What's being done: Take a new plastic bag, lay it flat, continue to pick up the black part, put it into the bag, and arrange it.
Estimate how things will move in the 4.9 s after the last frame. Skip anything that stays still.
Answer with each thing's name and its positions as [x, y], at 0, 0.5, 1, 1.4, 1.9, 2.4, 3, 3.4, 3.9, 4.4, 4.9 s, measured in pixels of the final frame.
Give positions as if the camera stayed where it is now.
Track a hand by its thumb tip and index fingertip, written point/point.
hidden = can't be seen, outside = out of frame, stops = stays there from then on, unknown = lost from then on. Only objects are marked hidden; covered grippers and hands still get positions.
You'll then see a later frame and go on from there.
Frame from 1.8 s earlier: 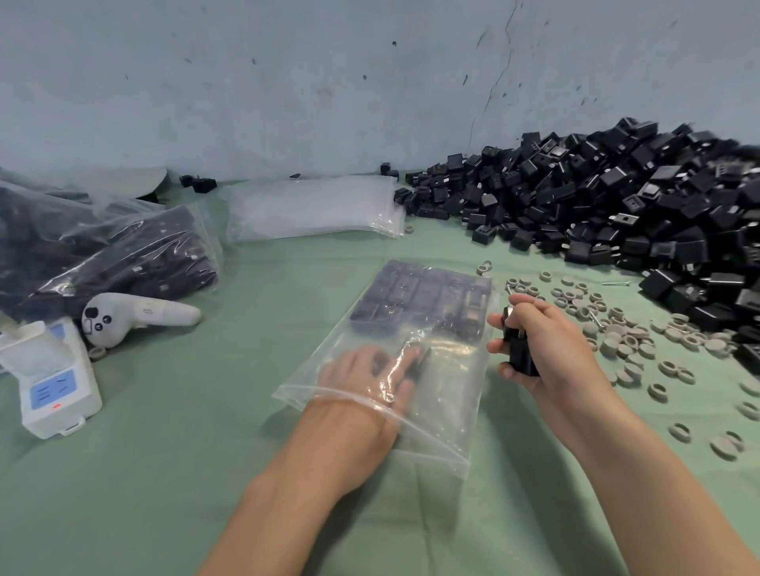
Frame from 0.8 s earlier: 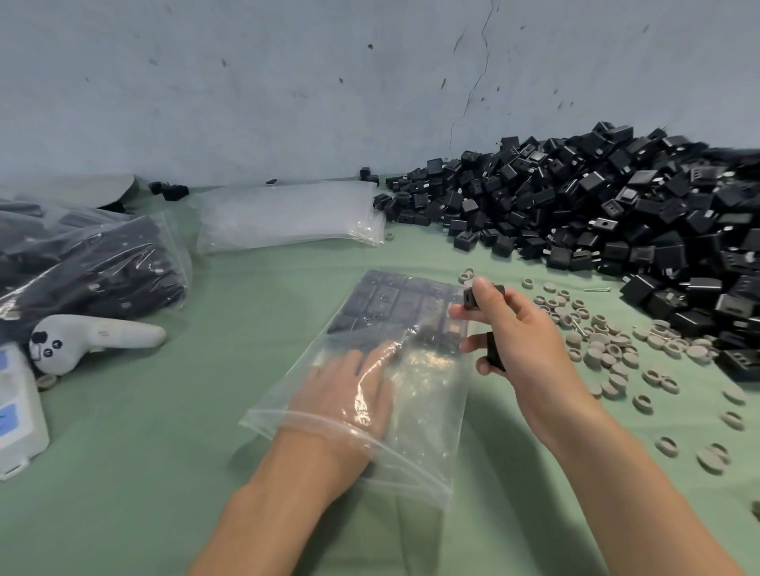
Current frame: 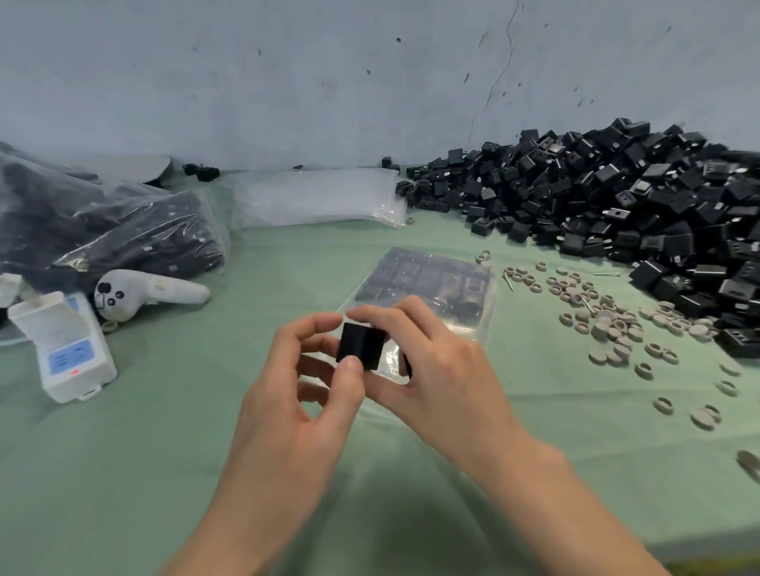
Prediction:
clear zip bag with rows of black adapters: [422, 309] [422, 309] [422, 309] [404, 320] [409, 312] [422, 318] [430, 300] stops
black plug adapter: [360, 346] [347, 407] [361, 384] [388, 363] [434, 311] [441, 311] hidden hidden hidden hidden hidden
black plug adapter: [405, 362] [522, 328] [508, 327] [509, 323] [507, 309] [520, 305] [480, 296] [387, 321] [389, 385] [396, 404] [364, 388]
left hand: [358, 359]/[350, 320] [339, 402]/[336, 378] [383, 407]/[386, 396] [383, 397]/[387, 382] [442, 336]/[441, 316] [454, 328]/[448, 287] [355, 365]/[386, 366] [382, 328]/[381, 308] [392, 430]/[394, 393] [394, 469]/[407, 420] [365, 429]/[376, 396]
right hand: [348, 361]/[353, 308] [499, 298]/[487, 301] [487, 305]/[483, 286] [494, 313]/[489, 286] [492, 296]/[493, 288] [498, 290]/[497, 293] [471, 300]/[468, 268] [387, 319]/[373, 296] [502, 315]/[495, 285] [485, 325]/[468, 295] [378, 399]/[388, 370]

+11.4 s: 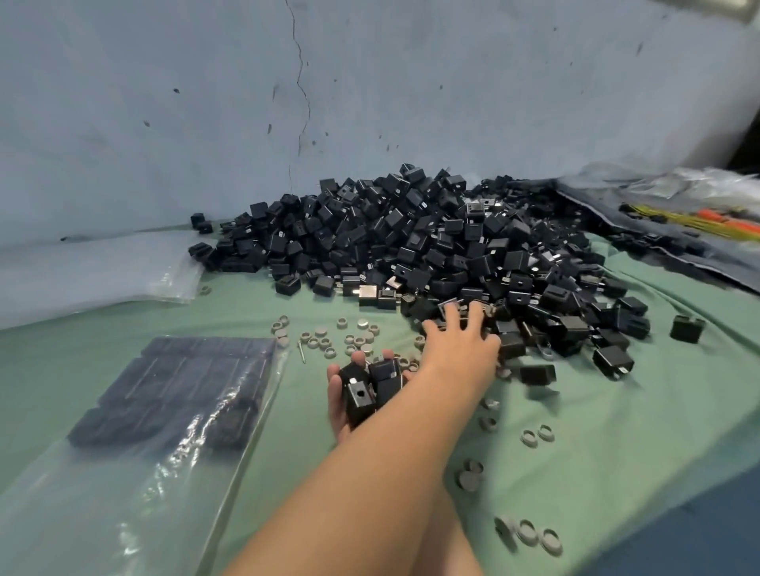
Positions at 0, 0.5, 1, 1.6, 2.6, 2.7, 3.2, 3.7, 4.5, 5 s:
clear zip bag with rows of black adapters: [154, 451] [154, 451] [154, 451] [154, 451] [125, 477] [137, 469] [150, 465] [126, 473] [20, 528] [20, 528]
black plug adapter: hidden hidden [125, 383] outside outside outside [15, 485] [6, 481] stops
black plug adapter: hidden hidden [339, 381] [275, 409] [278, 408] [277, 402] [264, 380] [234, 373] outside outside
black plug adapter: hidden hidden [348, 407] [284, 437] [286, 436] [285, 428] [273, 408] [254, 415] [128, 516] [243, 442]
black plug adapter: hidden hidden [306, 398] [257, 436] [259, 432] [259, 427] [246, 406] [225, 413] [135, 543] [239, 471]
black plug adapter: hidden hidden [318, 430] [265, 480] [264, 473] [264, 467] [253, 445] [241, 461] outside [252, 487]

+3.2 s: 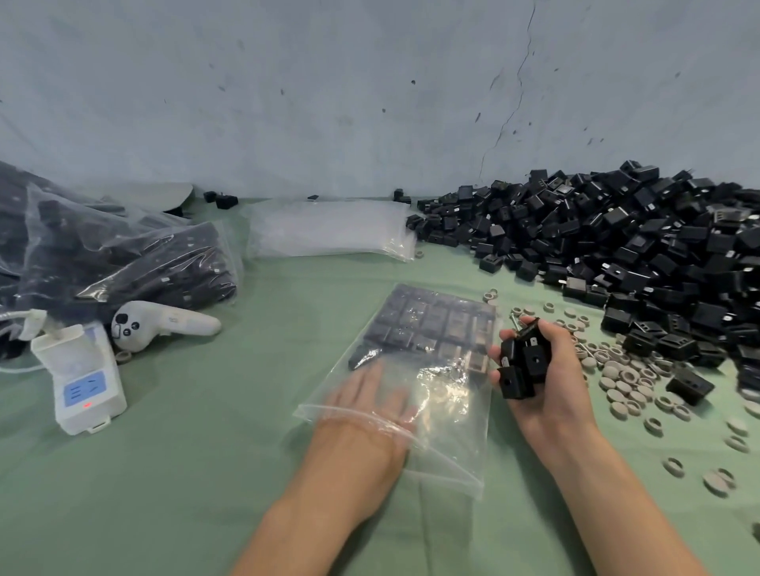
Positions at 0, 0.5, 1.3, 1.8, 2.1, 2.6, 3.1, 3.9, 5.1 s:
black plug adapter: [531, 335] [528, 321] [364, 479] [381, 434] [382, 430] [385, 382] [396, 364] hidden hidden
black plug adapter: [537, 359] [542, 358] [494, 393] [527, 375] [526, 368] [536, 365] [563, 367] [441, 431] [382, 432]
black plug adapter: [512, 352] [515, 350] [499, 412] [522, 396] [521, 390] [532, 385] [537, 371] [469, 462] [533, 371]
black plug adapter: [514, 382] [526, 389] [514, 438] [533, 411] [532, 404] [541, 400] [552, 394] [496, 500] [548, 398]
left hand: [406, 415]/[412, 386] [401, 401]/[410, 383] [375, 497]/[375, 470] [402, 451]/[375, 428] [402, 464]/[407, 431] [416, 435]/[412, 455] [419, 410]/[428, 374] [448, 447]/[449, 395] [394, 468]/[415, 447]
right hand: [531, 318]/[515, 319] [542, 306]/[510, 318] [470, 352]/[451, 344] [515, 334]/[502, 338] [516, 330]/[503, 331] [525, 328]/[513, 330] [561, 342]/[534, 340] [445, 366]/[406, 430] [532, 356]/[523, 350]

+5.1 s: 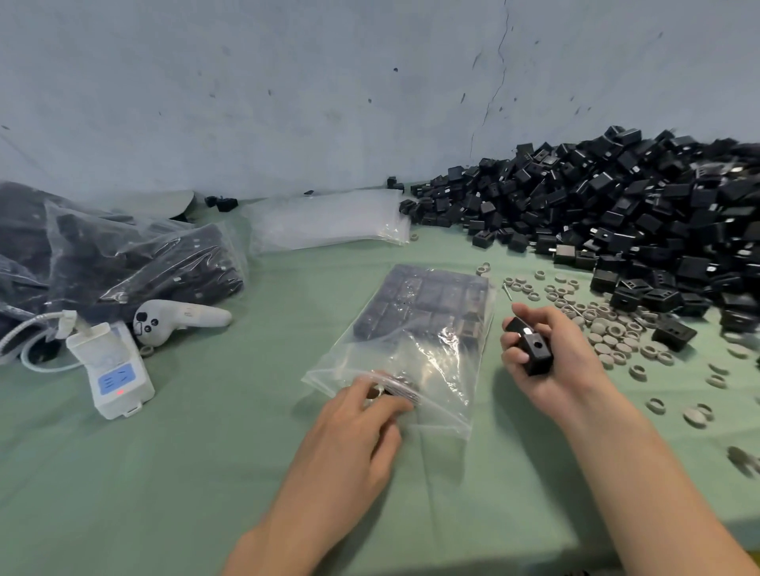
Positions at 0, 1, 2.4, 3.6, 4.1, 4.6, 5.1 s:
clear zip bag with rows of black adapters: [410, 342] [414, 341] [416, 341] [418, 333] [416, 332] [424, 331] [424, 331]
black plug adapter: [382, 393] [407, 344] hidden hidden hidden hidden hidden
black plug adapter: [519, 330] [518, 320] [408, 402] [432, 333] hidden hidden hidden
black plug adapter: [534, 353] [542, 337] [560, 365] [512, 316] [501, 302] [425, 360] [381, 416]
left hand: [394, 422]/[414, 405] [399, 373]/[404, 384] [408, 392]/[411, 409] [456, 371]/[452, 321] [442, 371]/[452, 327] [412, 377]/[411, 353] [378, 419]/[397, 400]
right hand: [517, 316]/[509, 311] [523, 317]/[508, 301] [549, 323]/[526, 321] [516, 317]/[515, 300] [486, 316]/[496, 288] [414, 371]/[425, 330] [443, 365]/[431, 337]

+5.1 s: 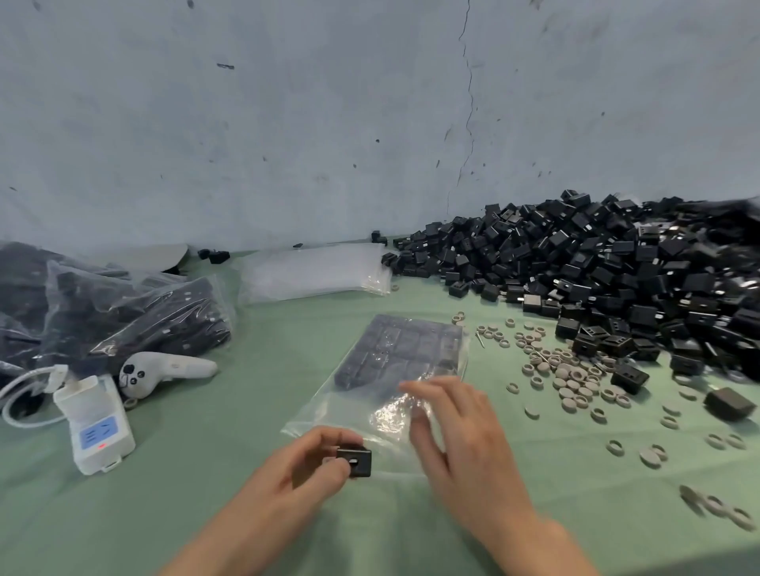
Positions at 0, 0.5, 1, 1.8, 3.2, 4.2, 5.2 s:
clear zip bag with rows of black adapters: [386, 386] [387, 388] [391, 387] [390, 389] [389, 384] [387, 389] [404, 387]
black plug adapter: [354, 462] [365, 448] [388, 445] [404, 452] [428, 426] [432, 397] [448, 395]
left hand: [351, 465]/[368, 446] [367, 471]/[362, 463] [391, 463]/[393, 434] [396, 471]/[404, 464] [422, 437]/[432, 408] [436, 399]/[430, 371] [370, 444]/[405, 424]
right hand: [411, 411]/[401, 385] [460, 410]/[432, 368] [464, 405]/[424, 361] [453, 397]/[430, 366] [459, 388]/[458, 366] [458, 389]/[456, 367] [530, 378]/[516, 356]

